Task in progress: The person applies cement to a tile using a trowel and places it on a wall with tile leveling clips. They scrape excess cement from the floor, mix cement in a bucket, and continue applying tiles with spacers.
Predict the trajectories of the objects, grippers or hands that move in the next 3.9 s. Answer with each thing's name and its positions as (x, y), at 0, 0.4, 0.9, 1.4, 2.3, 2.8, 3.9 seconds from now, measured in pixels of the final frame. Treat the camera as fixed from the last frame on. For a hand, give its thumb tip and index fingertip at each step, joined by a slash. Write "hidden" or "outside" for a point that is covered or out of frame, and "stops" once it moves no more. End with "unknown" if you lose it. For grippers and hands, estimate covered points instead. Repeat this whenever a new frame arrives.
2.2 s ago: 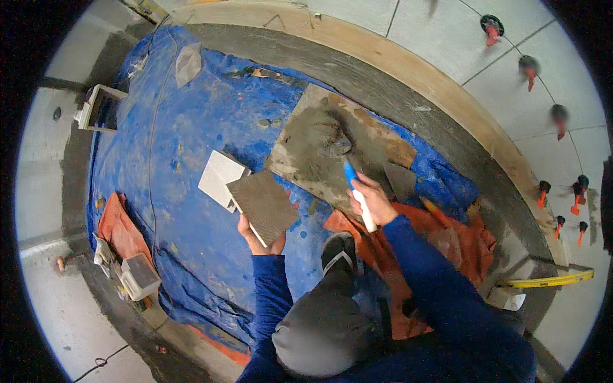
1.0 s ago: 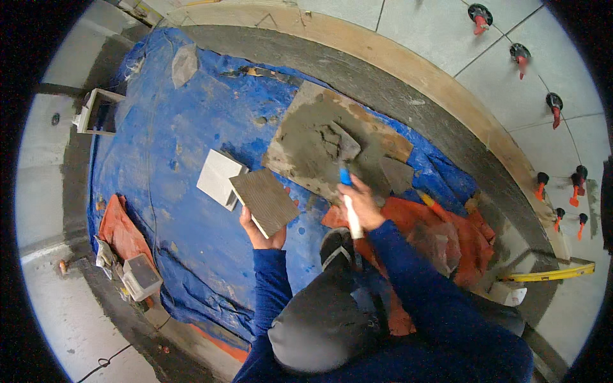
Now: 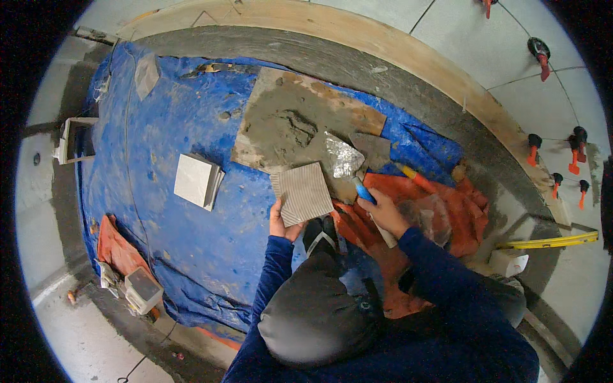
square white tile with ribbed back: (302, 193) (250, 213) (195, 177) (195, 182) (195, 182) (195, 182) hidden
trowel with yellow and orange handle: (403, 169) (403, 169) (410, 167) (464, 202) hidden (75, 64) hidden
left hand: (277, 199)/(293, 190) (230, 222)/(238, 214) (188, 194)/(179, 180) (235, 232)/(220, 216) outside (97, 309)/(109, 307) unknown
right hand: (359, 201)/(361, 192) (410, 176)/(414, 160) (414, 176)/(416, 166) (471, 228)/(471, 202) (112, 54)/(149, 11) (87, 71)/(107, 51) (71, 62)/(74, 63)

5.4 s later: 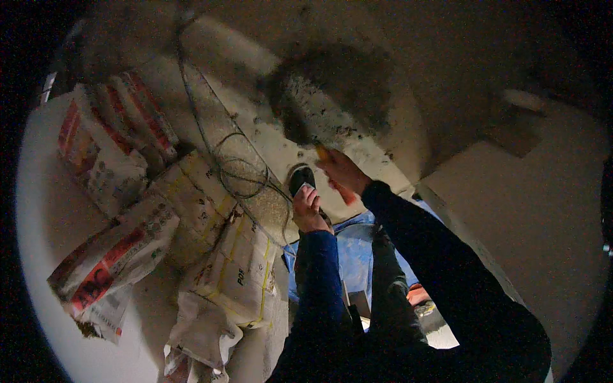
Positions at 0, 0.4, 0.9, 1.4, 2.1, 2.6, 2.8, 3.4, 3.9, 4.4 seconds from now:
trowel with yellow and orange handle: (320, 149) (299, 120) (337, 170) (326, 120) (283, 109) (353, 117) (394, 103) (406, 120) (389, 151) (341, 119)
left hand: (297, 190)/(302, 183) (287, 189)/(294, 183) (289, 190)/(302, 183) (299, 185)/(312, 183) (281, 189)/(294, 181) (284, 180)/(300, 173) (289, 176)/(305, 172) (290, 178)/(306, 174) (292, 176)/(307, 175) (288, 180)/(305, 179)
right hand: (314, 164)/(321, 162) (298, 128)/(305, 134) (343, 179)/(341, 168) (325, 128)/(331, 131) (277, 117)/(281, 123) (357, 131)/(352, 133) (396, 111)/(396, 105) (407, 136)/(400, 115) (380, 166)/(383, 144) (338, 139)/(341, 138)

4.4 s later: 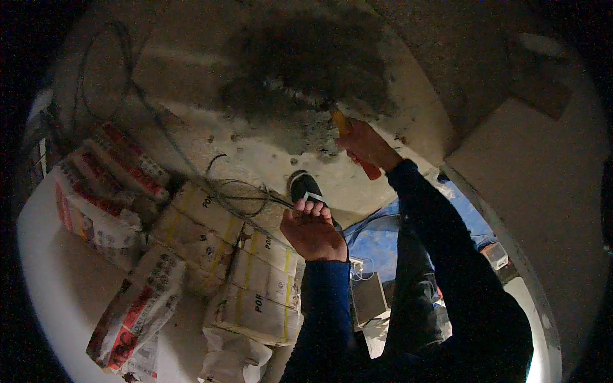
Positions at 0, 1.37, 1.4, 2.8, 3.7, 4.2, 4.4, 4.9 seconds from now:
trowel with yellow and orange handle: (336, 115) (320, 128) (322, 131) (382, 182) (369, 218) (440, 332) (456, 346) (488, 324)
left hand: (282, 212)/(301, 208) (263, 240)/(278, 233) (266, 240)/(281, 233) (283, 229)/(301, 223) (277, 243)/(296, 244) (244, 377)/(266, 367) unknown
right hand: (336, 141)/(341, 138) (316, 146)/(319, 141) (320, 151)/(324, 145) (371, 197)/(370, 172) (379, 250)/(385, 234) (441, 345)/(445, 335) (452, 356)/(456, 347) (477, 339)/(480, 331)

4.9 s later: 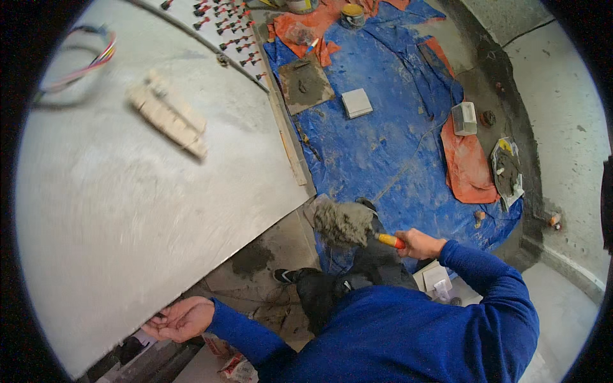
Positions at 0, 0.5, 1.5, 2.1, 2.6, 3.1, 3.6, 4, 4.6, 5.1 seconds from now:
trowel with yellow and orange handle: (382, 237) (361, 126) (357, 109) (344, 228) (271, 231) (259, 245) (252, 248) (261, 239) (272, 239) (271, 262)
left hand: (164, 334)/(144, 318) (293, 298)/(293, 303) (323, 291)/(319, 294) (289, 273)/(290, 271) (275, 275)/(277, 270) (266, 286)/(269, 283) (271, 286)/(272, 281) (267, 286)/(268, 284) (267, 287)/(269, 285) (275, 295)/(275, 292)
right hand: (399, 255)/(398, 246) (366, 145)/(372, 139) (369, 127)/(364, 122) (359, 229)/(361, 224) (278, 237)/(269, 231) (267, 246)/(257, 245) (254, 244)/(249, 245) (265, 241)/(257, 242) (281, 241)/(270, 238) (281, 267)/(274, 263)

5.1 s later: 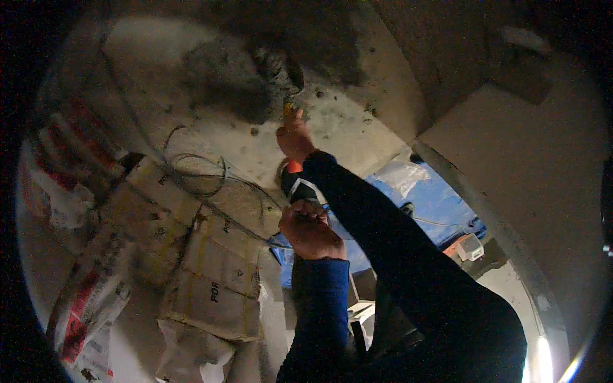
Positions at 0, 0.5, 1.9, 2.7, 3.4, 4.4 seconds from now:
trowel with yellow and orange handle: (288, 105) (319, 97) (320, 97) (304, 90) (357, 72) (361, 81)
left hand: (285, 211)/(298, 209) (274, 211)/(286, 204) (278, 209)/(294, 203) (283, 198)/(297, 196) (285, 196)/(299, 196) (291, 196)/(305, 198)
right hand: (292, 133)/(288, 112) (315, 122)/(321, 111) (324, 104)/(334, 105) (305, 112)/(306, 93) (350, 92)/(347, 72) (367, 103)/(358, 85)

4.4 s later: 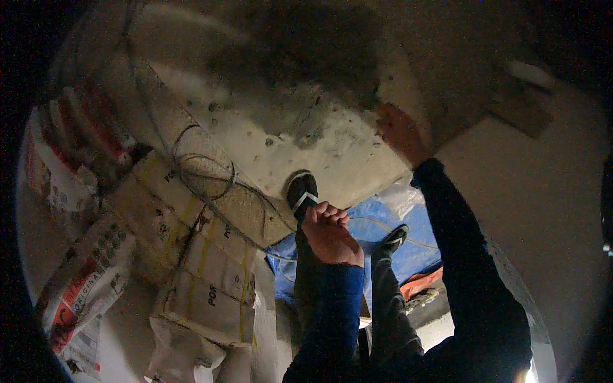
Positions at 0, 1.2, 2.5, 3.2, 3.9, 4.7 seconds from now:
trowel with yellow and orange handle: (377, 105) (368, 140) (325, 78) (252, 117) (366, 143) (263, 80)
left hand: (306, 210)/(320, 212) (289, 206)/(303, 203) (297, 214)/(309, 215) (293, 214)/(299, 215) (297, 219)/(311, 216) (271, 210)/(290, 204)
right hand: (380, 127)/(374, 108) (356, 156)/(354, 142) (328, 88)/(319, 73) (255, 130)/(257, 126) (368, 162)/(366, 150) (265, 95)/(264, 81)

